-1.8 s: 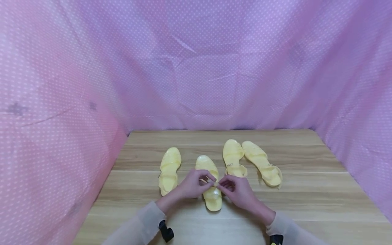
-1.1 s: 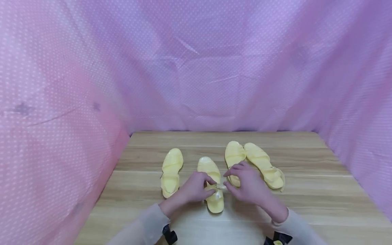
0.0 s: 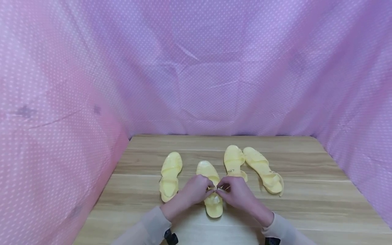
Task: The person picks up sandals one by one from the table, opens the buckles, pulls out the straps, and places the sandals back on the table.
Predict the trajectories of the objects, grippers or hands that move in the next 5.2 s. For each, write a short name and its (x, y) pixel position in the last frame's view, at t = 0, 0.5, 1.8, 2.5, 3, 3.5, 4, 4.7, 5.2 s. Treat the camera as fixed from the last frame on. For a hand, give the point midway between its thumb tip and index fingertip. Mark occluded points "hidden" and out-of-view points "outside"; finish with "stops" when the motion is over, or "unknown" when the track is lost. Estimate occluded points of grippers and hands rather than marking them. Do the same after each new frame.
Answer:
yellow sandal: (210, 188) (211, 188) (211, 188) (210, 188) (211, 188) (211, 186) (205, 182) (198, 177) (198, 177)
left hand: (213, 192) (212, 190) (210, 188) (210, 188) (204, 187) (204, 178) (206, 157) (230, 165) (231, 172)
right hand: (215, 192) (216, 192) (216, 192) (215, 192) (215, 192) (214, 193) (203, 197) (231, 172) (236, 178)

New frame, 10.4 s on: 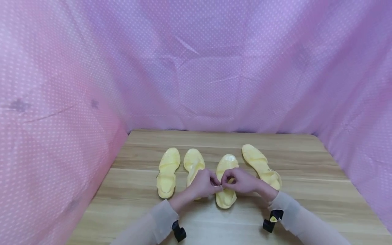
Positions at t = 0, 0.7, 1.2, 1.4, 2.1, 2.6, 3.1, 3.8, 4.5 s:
left hand: (221, 190) (224, 190) (224, 190) (224, 189) (224, 189) (224, 189) (225, 190) (224, 190) (223, 177)
right hand: (222, 187) (226, 187) (226, 187) (228, 186) (225, 186) (226, 186) (226, 187) (228, 186) (217, 173)

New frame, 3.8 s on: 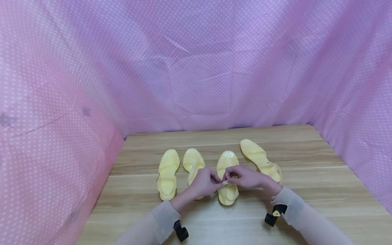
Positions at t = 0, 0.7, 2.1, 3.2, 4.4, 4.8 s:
left hand: (222, 187) (220, 174) (222, 184) stops
right hand: (226, 183) (214, 171) (225, 185) (224, 182) (223, 181) (227, 183)

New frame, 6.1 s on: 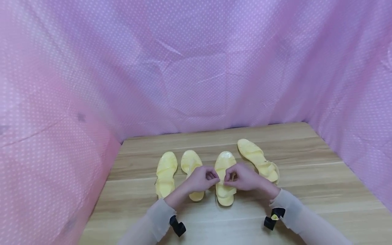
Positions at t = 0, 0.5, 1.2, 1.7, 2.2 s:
yellow sandal: (225, 178) (226, 178) (225, 178) (217, 170) (215, 171)
left hand: (218, 183) (219, 182) (225, 191) (219, 189) unknown
right hand: (224, 186) (225, 186) (221, 164) (218, 153) unknown

